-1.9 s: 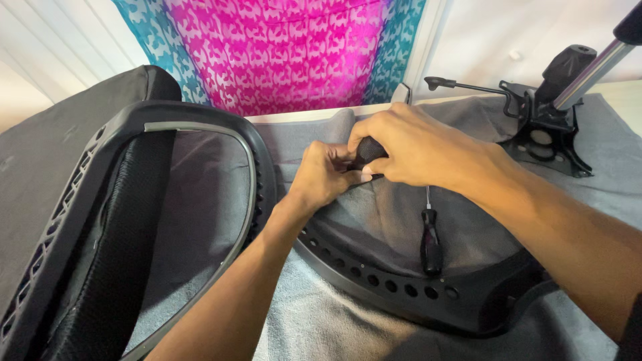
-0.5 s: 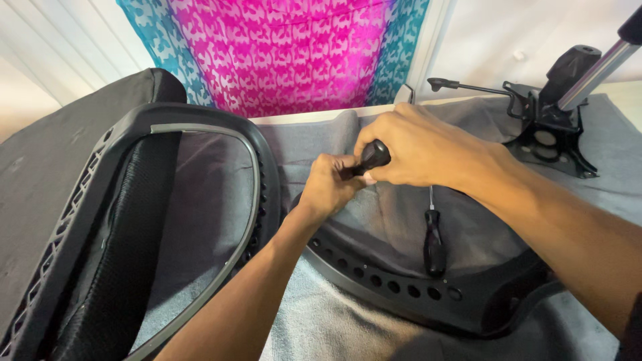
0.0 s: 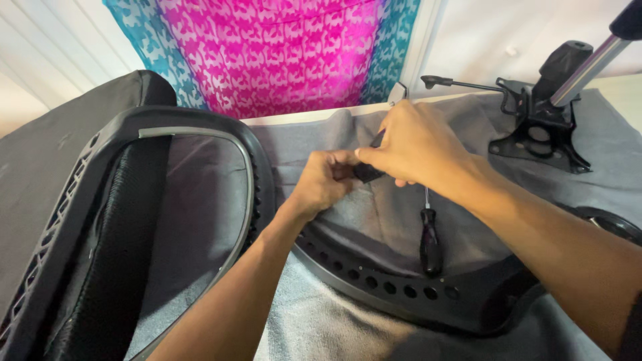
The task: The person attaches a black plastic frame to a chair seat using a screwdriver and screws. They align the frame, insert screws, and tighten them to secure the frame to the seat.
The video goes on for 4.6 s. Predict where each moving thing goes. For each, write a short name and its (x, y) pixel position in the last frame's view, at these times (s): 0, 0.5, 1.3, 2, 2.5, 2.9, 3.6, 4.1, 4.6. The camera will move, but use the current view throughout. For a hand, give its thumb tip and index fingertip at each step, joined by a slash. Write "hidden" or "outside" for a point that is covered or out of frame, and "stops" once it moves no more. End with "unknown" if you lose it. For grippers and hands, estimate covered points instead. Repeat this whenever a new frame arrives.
large black-handled screwdriver: (369, 163) (411, 144) (419, 162) (421, 192) (421, 170) (439, 169) (404, 157) (333, 160) (330, 161)
black plastic armrest frame: (426, 285) (428, 282) (432, 304) (423, 293) stops
small screw: hidden hidden hidden hidden hidden hidden hidden (391, 189) (369, 188)
left hand: (359, 186)/(370, 166) (340, 197)/(330, 166) (337, 217)/(318, 205) (398, 220)/(397, 174) (432, 187)/(429, 172) (448, 183)/(446, 169) (418, 170)/(412, 158) (348, 169)/(340, 159) (343, 172)/(335, 158)
right hand: (360, 147)/(385, 142) (417, 131)/(426, 134) (435, 152)/(438, 155) (425, 178)/(428, 184) (514, 186)/(511, 181) (585, 227)/(577, 217) (558, 192)/(560, 182) (395, 193)/(394, 183) (373, 186)/(372, 182)

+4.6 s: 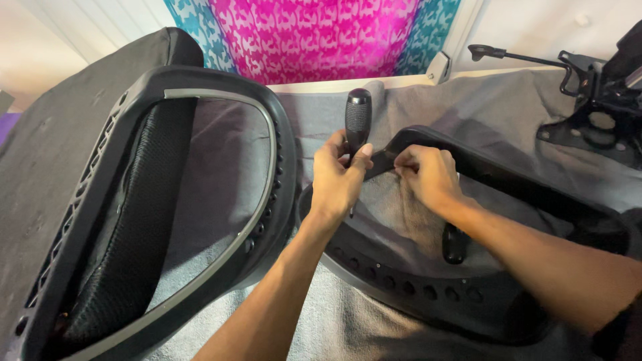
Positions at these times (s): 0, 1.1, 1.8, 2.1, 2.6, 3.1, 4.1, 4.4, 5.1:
large black-handled screwdriver: (356, 135) (360, 139) (361, 138) (363, 139) (380, 129) (455, 126) (450, 129) (447, 131) (447, 124)
left hand: (369, 148)/(361, 133) (371, 151)/(365, 139) (373, 149)/(367, 137) (375, 150)/(369, 137) (392, 144)/(385, 125) (377, 165)/(386, 150) (378, 170)/(380, 157) (379, 170)/(381, 157) (383, 165)/(384, 154)
right hand: (399, 165)/(398, 161) (398, 162)/(392, 152) (399, 166)/(395, 157) (396, 166)/(392, 159) (421, 117)/(420, 102) (458, 104)/(470, 92) (456, 109)/(467, 99) (453, 120)/(464, 105) (455, 113)/(459, 98)

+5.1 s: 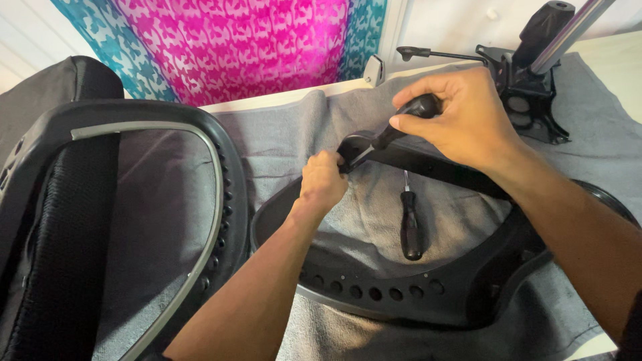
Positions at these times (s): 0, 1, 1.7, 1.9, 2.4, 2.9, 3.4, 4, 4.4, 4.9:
large black-handled screwdriver: (391, 132) (385, 118) (378, 116) (379, 121) (374, 129) (371, 136) (361, 147) (360, 137) (365, 133) (367, 134)
left hand: (342, 174)/(342, 163) (369, 158)/(369, 151) (384, 157)/(368, 135) (374, 153)/(372, 143) (373, 149)/(371, 129) (378, 161)/(388, 143) (379, 155)/(367, 141) (372, 150)/(360, 135) (365, 152)/(366, 142) (379, 146)/(375, 135)
right hand: (396, 121)/(398, 106) (388, 124)/(380, 101) (368, 126)/(378, 97) (367, 120)/(392, 122) (367, 140)/(369, 124) (360, 160)/(357, 126) (348, 123)/(387, 126) (364, 144)/(357, 129) (356, 132)/(382, 124) (349, 123)/(393, 119)

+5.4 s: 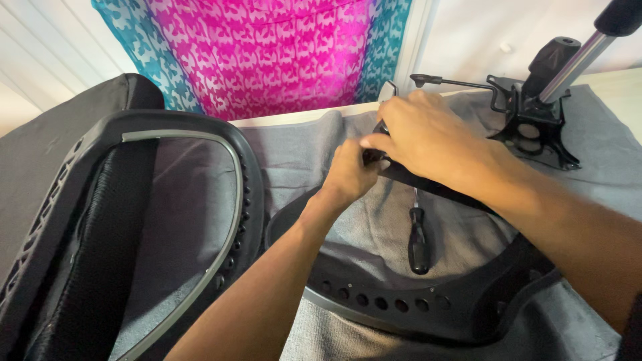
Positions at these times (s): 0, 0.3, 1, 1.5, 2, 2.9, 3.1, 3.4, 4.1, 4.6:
left hand: (384, 163)/(377, 153) (384, 167)/(383, 158) (387, 166)/(385, 156) (385, 167)/(390, 153) (388, 164)/(388, 156) (381, 166)/(379, 157) (383, 162)/(385, 151) (387, 166)/(397, 157) (388, 168)/(391, 157) (377, 173)/(382, 164)
right hand: (367, 144)/(392, 133) (369, 155)/(381, 147) (367, 125)/(405, 132) (370, 126)/(402, 133) (388, 157)/(373, 135) (376, 144)/(393, 138) (369, 127)/(399, 129) (373, 162)/(373, 126) (382, 120)/(410, 131) (376, 158)/(394, 144)

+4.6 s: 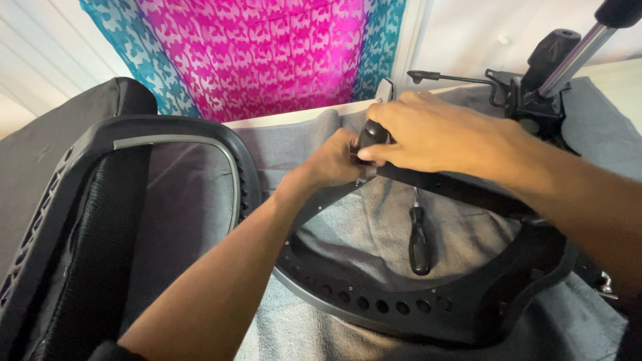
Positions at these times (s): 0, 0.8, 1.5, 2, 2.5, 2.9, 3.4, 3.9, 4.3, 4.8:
large black-handled screwdriver: (371, 137) (374, 142) (375, 139) (380, 134) (378, 129) (378, 133) (376, 137) (390, 135) (378, 137) (384, 132)
left hand: (374, 173)/(379, 164) (380, 172)/(388, 160) (373, 168)/(376, 155) (375, 171)/(375, 158) (376, 163)/(381, 157) (376, 167)/(382, 155) (380, 169)/(376, 161) (381, 165)/(386, 157) (381, 168)/(380, 157) (375, 160)/(376, 152)
right hand: (372, 158)/(391, 144) (375, 171)/(349, 139) (363, 150)/(369, 131) (367, 157)/(367, 136) (357, 149)/(361, 125) (361, 152)/(362, 135) (359, 159)/(360, 126) (372, 149)/(384, 140) (370, 162)/(365, 130) (366, 144)/(376, 129)

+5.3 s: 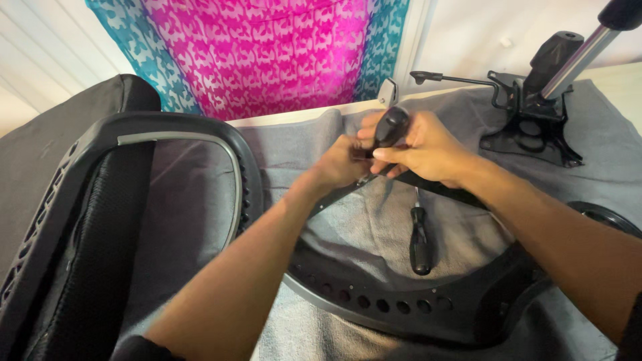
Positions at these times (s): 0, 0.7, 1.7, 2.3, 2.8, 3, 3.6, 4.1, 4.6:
large black-handled screwdriver: (387, 133) (383, 130) (383, 126) (383, 131) (393, 141) (385, 136) (393, 139) (384, 124) (375, 126)
left hand: (377, 165)/(387, 159) (384, 163)/(379, 155) (379, 161)/(375, 155) (378, 163)/(378, 154) (393, 163)/(398, 151) (380, 163)/(379, 168) (385, 164)/(381, 146) (382, 159)/(387, 153) (379, 161)/(385, 148)
right hand: (379, 152)/(367, 130) (364, 146)/(383, 132) (364, 143)/(390, 121) (364, 147)/(376, 134) (377, 157)/(368, 130) (377, 160)/(368, 143) (374, 152)/(385, 144) (371, 145)/(375, 129) (365, 151)/(370, 128)

